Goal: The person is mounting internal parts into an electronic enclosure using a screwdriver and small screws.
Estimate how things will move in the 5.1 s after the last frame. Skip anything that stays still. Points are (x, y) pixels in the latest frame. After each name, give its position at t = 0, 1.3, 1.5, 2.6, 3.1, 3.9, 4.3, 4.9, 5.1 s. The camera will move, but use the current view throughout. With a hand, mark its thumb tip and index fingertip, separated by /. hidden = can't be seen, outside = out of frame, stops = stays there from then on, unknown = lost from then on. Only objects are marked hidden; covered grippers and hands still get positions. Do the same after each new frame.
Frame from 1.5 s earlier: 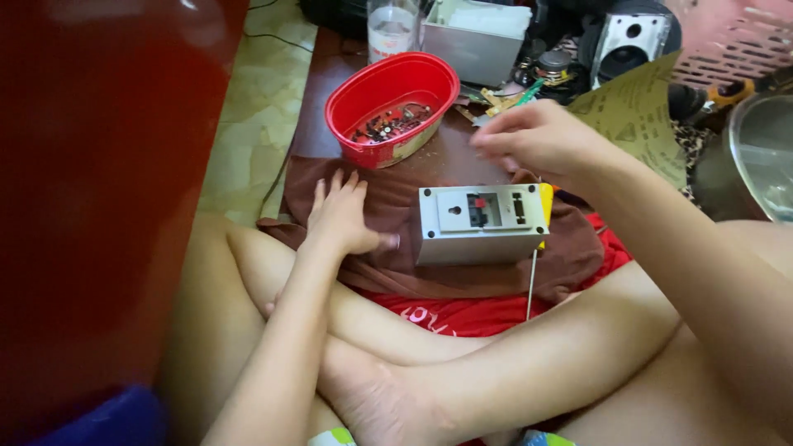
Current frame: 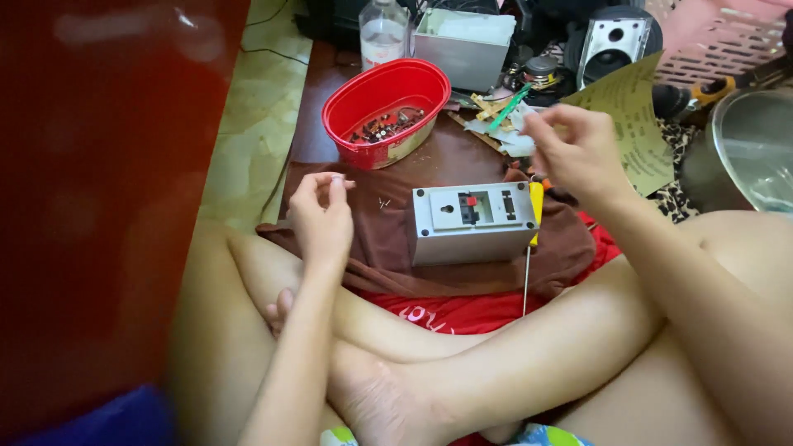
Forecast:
yellow and red screwdriver: (533, 238) (533, 238) (533, 238) (533, 238) (533, 238) (530, 240) (563, 222) (638, 172) (659, 168)
left hand: (337, 180)/(342, 179) (500, 210)/(497, 235) (495, 197)/(505, 230) (415, 182)/(432, 198) (406, 183)/(413, 204) (404, 185)/(411, 206) (394, 181)/(406, 208) (424, 193)/(438, 201) (430, 196)/(435, 199)
right hand: (530, 117)/(528, 132) (484, 201)/(478, 192) (493, 196)/(487, 189) (534, 199)/(557, 199) (526, 215)/(543, 208) (513, 208)/(532, 206) (558, 188)/(581, 191) (688, 109)/(658, 122) (704, 114)/(668, 123)

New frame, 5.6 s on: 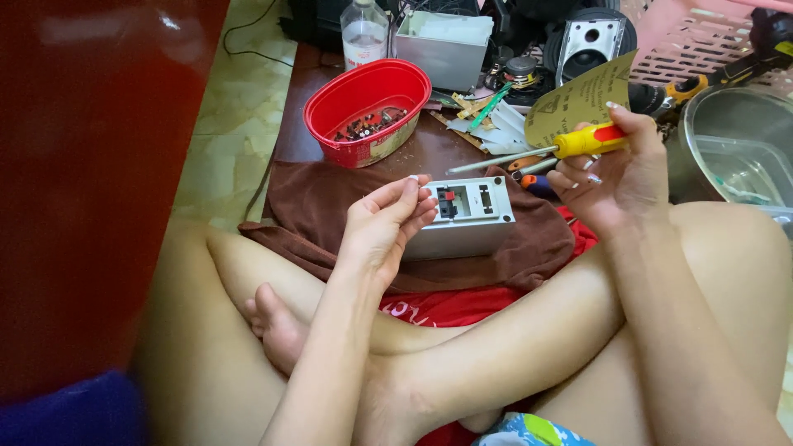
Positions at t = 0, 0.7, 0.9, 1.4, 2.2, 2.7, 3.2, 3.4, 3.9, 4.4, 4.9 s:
yellow and red screwdriver: (560, 147) (541, 158) (535, 159) stops
small metal screw: hidden (418, 181) (418, 184) (418, 186) (422, 196) stops
left hand: (413, 183)/(426, 179) (407, 175)/(427, 207) (409, 174)/(430, 206) (409, 173)/(428, 205) (414, 181)/(430, 216) (417, 183)/(429, 219) (419, 183)/(433, 218) (419, 183)/(433, 216) (422, 183)/(431, 217) (420, 182)/(432, 212) (420, 185)/(431, 211)
right hand: (617, 110)/(589, 125) (577, 116)/(565, 138) (575, 115)/(557, 139) (574, 118)/(555, 142) (565, 117)/(546, 142) stops

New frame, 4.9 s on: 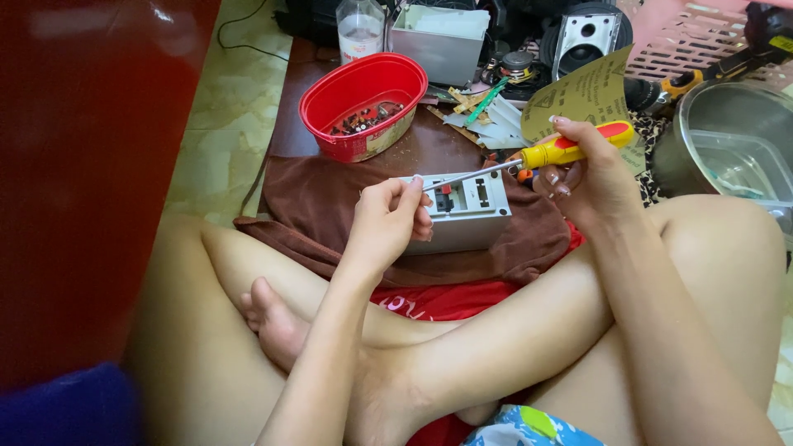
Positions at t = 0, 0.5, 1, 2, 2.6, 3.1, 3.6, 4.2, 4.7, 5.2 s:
yellow and red screwdriver: (530, 157) (538, 163) (533, 156) (526, 148) (521, 145) (522, 134) (502, 117) (489, 120) stops
small metal screw: (424, 191) (438, 209) (432, 203) (424, 195) (413, 202) (413, 193) (396, 179) (390, 181) stops
left hand: (418, 181)/(429, 206) (429, 207)/(434, 234) (426, 192)/(439, 213) (423, 186)/(426, 191) (429, 217)/(421, 192) (404, 231)/(392, 188) (390, 239)/(362, 188) (415, 247)/(387, 187) (413, 240)/(387, 186) (411, 238)/(387, 186)
right hand: (567, 114)/(546, 141) (567, 117)/(546, 148) (559, 109)/(567, 122) (557, 108)/(567, 121) (552, 98)/(561, 107) (554, 87)/(562, 93) (529, 74)/(549, 78) (512, 79)/(532, 86) stops

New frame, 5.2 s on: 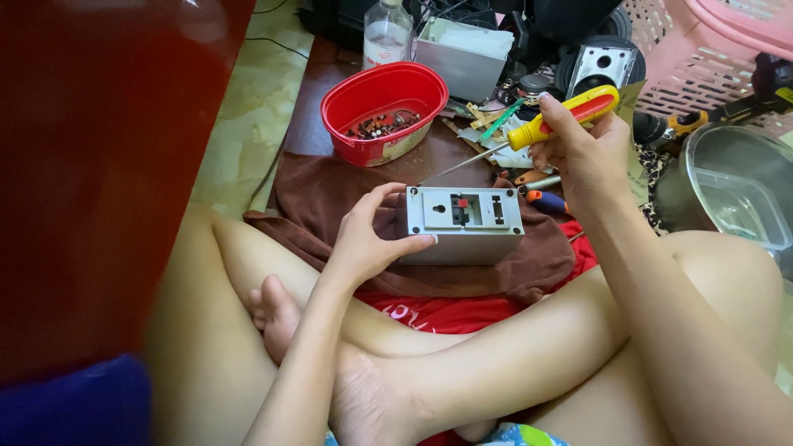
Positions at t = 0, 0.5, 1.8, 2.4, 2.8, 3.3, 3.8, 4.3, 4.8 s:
yellow and red screwdriver: (519, 138) (552, 139) (544, 230) (545, 223) stops
silver speaker enclosure: (462, 224) (462, 224) (462, 224) (462, 224) (465, 223) (480, 223) (483, 206) (569, 140) (572, 146)
left hand: (435, 245)/(412, 190) (437, 251)/(405, 173) (451, 268)/(422, 185) (422, 194)/(396, 197) (428, 183)/(394, 203) (482, 177)/(443, 206) (437, 165)/(444, 180) (400, 154)/(449, 159) (430, 162)/(462, 156)
right hand: (550, 101)/(566, 109) (594, 103)/(590, 110) (521, 219)/(527, 209) (515, 268)/(537, 207) (494, 178)/(505, 182) (494, 174)/(513, 196) (515, 188)/(512, 191) (533, 198)/(652, 101) (530, 213)/(629, 115)

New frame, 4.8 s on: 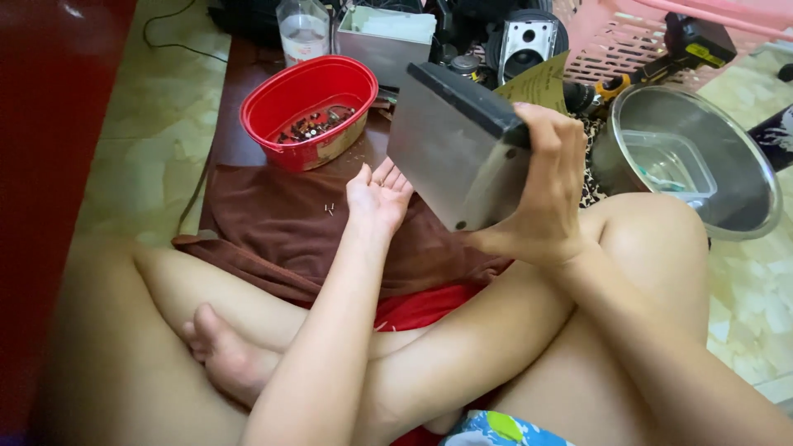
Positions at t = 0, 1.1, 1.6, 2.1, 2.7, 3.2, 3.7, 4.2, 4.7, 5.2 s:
yellow and red screwdriver: (473, 217) (473, 217) (473, 217) (462, 207) (584, 110) (620, 120) (623, 109) (634, 91) (623, 102) (613, 93)
silver speaker enclosure: (461, 146) (392, 222) (402, 224) stops
left hand: (364, 166)/(395, 156) (356, 169)/(362, 181) (370, 175)/(367, 186) (312, 150)/(343, 170) (411, 113)/(411, 117) (456, 171)/(450, 175) (426, 163)/(411, 169) (417, 169)/(417, 163) (376, 142)/(383, 135) (385, 157)/(393, 148)
right hand: (448, 212)/(515, 108) (418, 189)/(424, 202) (484, 188)/(488, 190) (467, 215)/(466, 209) (581, 96)/(598, 93) (623, 117)/(631, 110) (624, 107)/(632, 109) (638, 92)/(642, 96) (627, 104)/(632, 108) (627, 94)/(634, 95)

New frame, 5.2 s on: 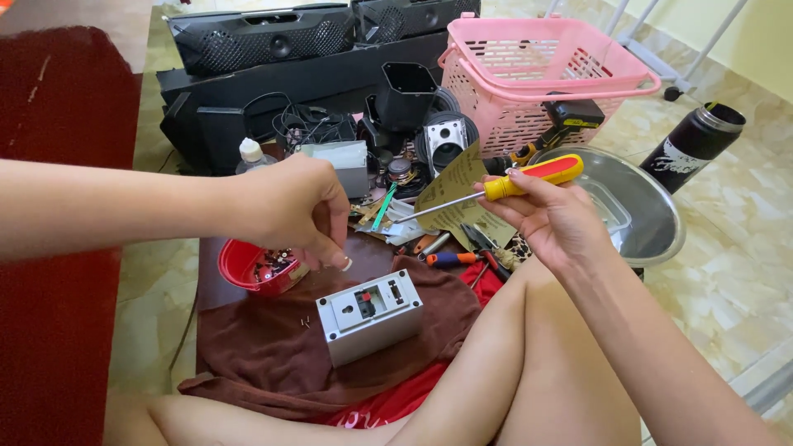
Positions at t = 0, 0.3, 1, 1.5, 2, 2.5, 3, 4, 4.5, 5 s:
yellow and red screwdriver: (493, 190) (497, 190) (495, 191) (501, 190) (508, 210) (519, 225) (511, 239) (478, 242) (466, 235) (461, 235)
left hand: (339, 269)/(346, 257) (340, 266)/(346, 254) (331, 257)/(337, 245) (340, 241)/(351, 227) (339, 223)/(349, 210) (334, 284)/(331, 273) (369, 310)/(368, 299) (365, 259)/(373, 269) (365, 259)/(372, 267) (356, 258)/(363, 267)
right hand: (516, 171)/(527, 163) (520, 173)/(529, 164) (516, 173)/(528, 165) (528, 168)/(535, 166) (555, 146)/(528, 173) (569, 162)/(538, 194) (577, 196)/(532, 221) (512, 207)/(503, 221) (493, 197)/(491, 213) (490, 199)/(489, 216)

